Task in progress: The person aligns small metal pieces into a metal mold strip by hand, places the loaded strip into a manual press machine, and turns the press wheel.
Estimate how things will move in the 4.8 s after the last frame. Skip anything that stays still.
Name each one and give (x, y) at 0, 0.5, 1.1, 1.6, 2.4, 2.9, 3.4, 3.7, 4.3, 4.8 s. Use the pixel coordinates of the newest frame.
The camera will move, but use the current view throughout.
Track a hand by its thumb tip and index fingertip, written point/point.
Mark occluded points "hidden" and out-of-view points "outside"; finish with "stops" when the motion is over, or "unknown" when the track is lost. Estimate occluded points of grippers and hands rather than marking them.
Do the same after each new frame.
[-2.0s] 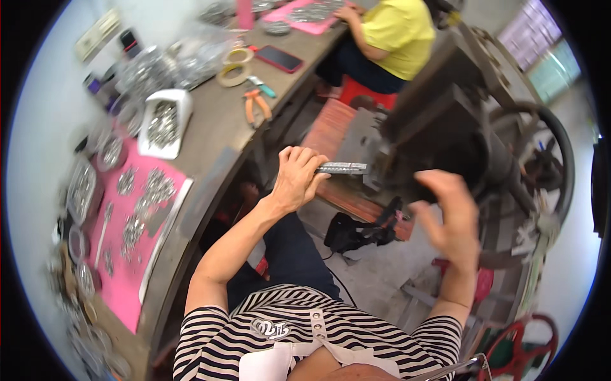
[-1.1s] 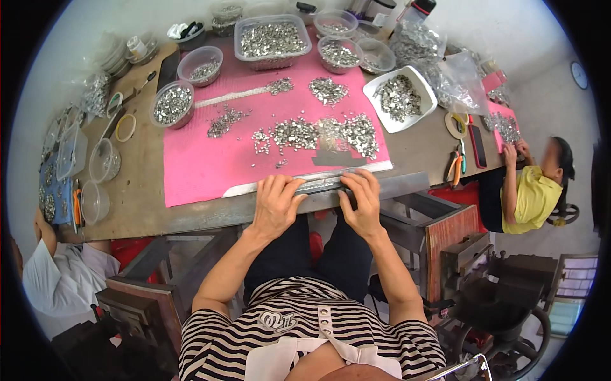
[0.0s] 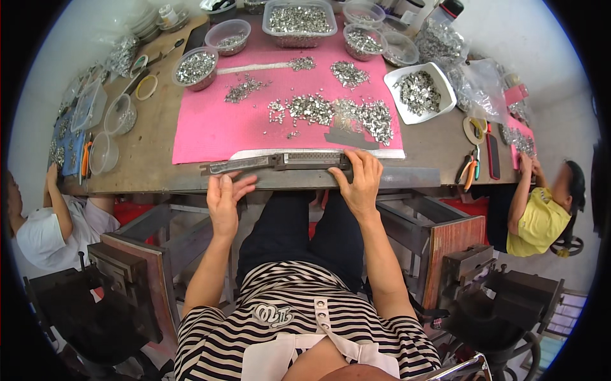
left hand: (223, 174)/(228, 164) (308, 171)/(299, 147) (307, 172)/(295, 146) (307, 172)/(296, 148) (308, 172)/(297, 148) (309, 171)/(298, 148) (308, 170)/(298, 148) (294, 164)/(288, 144) (301, 131)/(302, 112) (355, 97)/(356, 95)
right hand: (332, 169)/(348, 151) (345, 162)/(350, 151) (411, 104)/(415, 98) (372, 137)/(373, 133) (340, 160)/(342, 157) (340, 158)/(342, 154) (347, 103)/(347, 98) (317, 82)/(315, 79) (334, 136)/(328, 124) (362, 115)/(366, 110)

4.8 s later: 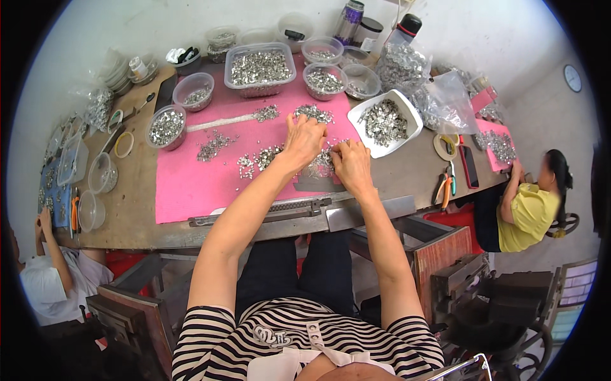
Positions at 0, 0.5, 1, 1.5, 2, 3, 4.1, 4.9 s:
left hand: (323, 138)/(323, 135) (303, 168)/(302, 167) (291, 189)/(290, 187) (294, 188)/(292, 186) (292, 189)/(291, 188) (297, 205)/(294, 203) (275, 202)/(280, 195) (244, 192)/(240, 184)
right hand: (331, 155)/(335, 149) (323, 181)/(324, 179) (321, 186)/(322, 184) (317, 187)/(320, 185) (320, 187)/(321, 185) (310, 204)/(311, 201) (302, 206)/(304, 203) (307, 203)/(310, 197)

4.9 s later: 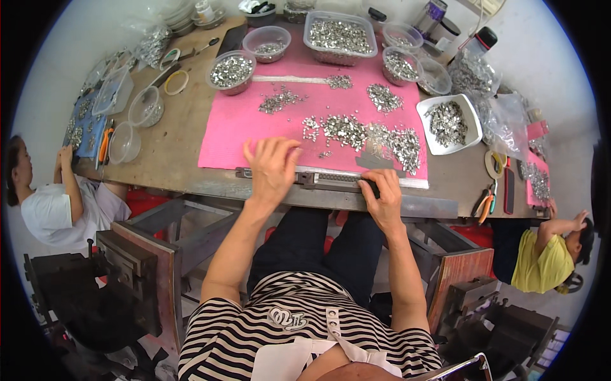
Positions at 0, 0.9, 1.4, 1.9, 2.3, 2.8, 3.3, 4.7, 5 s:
left hand: (301, 153)/(298, 144) (299, 152)/(298, 150) (318, 178)/(318, 174) (306, 151)/(310, 133) (292, 155)/(295, 147) (299, 144)/(299, 140) (316, 170)/(314, 166) (298, 146)/(298, 144) (300, 150)/(300, 146)
right hand: (361, 180)/(366, 175) (324, 146)/(327, 144) (332, 178)/(333, 175) (339, 175)/(337, 169) (328, 148)/(324, 143) (316, 145)/(314, 140) (339, 153)/(340, 149) (335, 170)/(334, 166) (316, 146)/(312, 141)

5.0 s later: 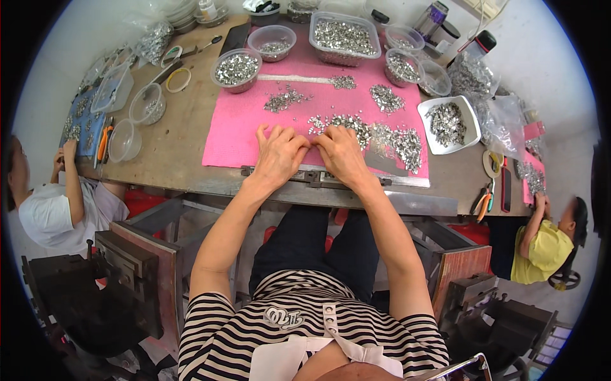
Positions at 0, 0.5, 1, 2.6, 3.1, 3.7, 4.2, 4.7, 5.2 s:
left hand: (304, 149)/(304, 145) (298, 146)/(296, 144) (306, 153)/(305, 152) (341, 179)/(340, 174) (302, 149)/(301, 130) (302, 144)/(301, 141) stops
right hand: (319, 145)/(315, 141) (318, 145)/(318, 140) (350, 176)/(353, 172) (450, 380)/(424, 380) (520, 327)/(505, 331) (424, 370)/(411, 364) (424, 360)/(414, 353) (355, 170)/(354, 167) (322, 138)/(322, 135)

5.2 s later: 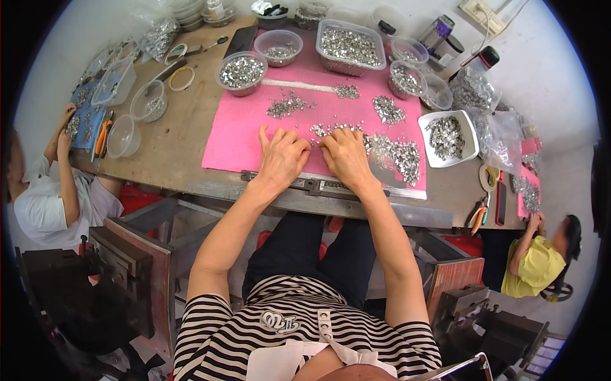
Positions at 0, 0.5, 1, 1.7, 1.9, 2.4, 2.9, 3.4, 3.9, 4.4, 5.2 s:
left hand: (307, 151)/(306, 148) (313, 159)/(312, 157) (340, 188)/(341, 184) (304, 143)/(304, 140) (307, 142)/(307, 139) (304, 145)/(304, 141) (310, 148)/(305, 145) (303, 149)/(298, 146) (302, 149)/(297, 147) (308, 156)/(307, 155) (350, 186)/(352, 179)
right hand: (324, 146)/(325, 143) (322, 143)/(325, 140) (350, 166)/(353, 164) (350, 168)/(353, 165) (354, 178)/(358, 176) (354, 190)/(358, 188) (367, 183)/(370, 180) (349, 190)/(352, 187) (351, 189)/(354, 187) (360, 184)/(365, 180) (376, 180)/(377, 178)

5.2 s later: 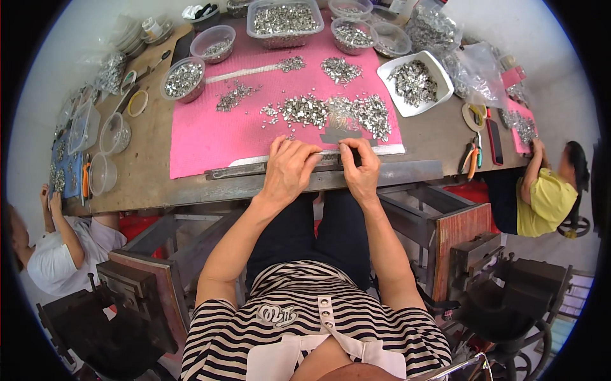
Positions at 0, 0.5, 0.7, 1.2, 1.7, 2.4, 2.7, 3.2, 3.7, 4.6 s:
left hand: (317, 159)/(317, 151) (298, 121)/(295, 100) (308, 135)/(310, 114) (280, 157)/(282, 144) (308, 141)/(305, 138) (307, 146)/(307, 143) (307, 145)/(307, 142) (312, 158)/(310, 153) (313, 161)/(312, 156) (319, 154)/(314, 146)
right hand: (343, 146)/(344, 143) (325, 123)/(326, 115) (317, 121)/(319, 110) (336, 137)/(334, 131) (324, 140)/(324, 136) (324, 142)/(327, 139) (327, 153)/(328, 151) (323, 139)/(323, 136) (330, 152)/(332, 148) (326, 135)/(329, 131)

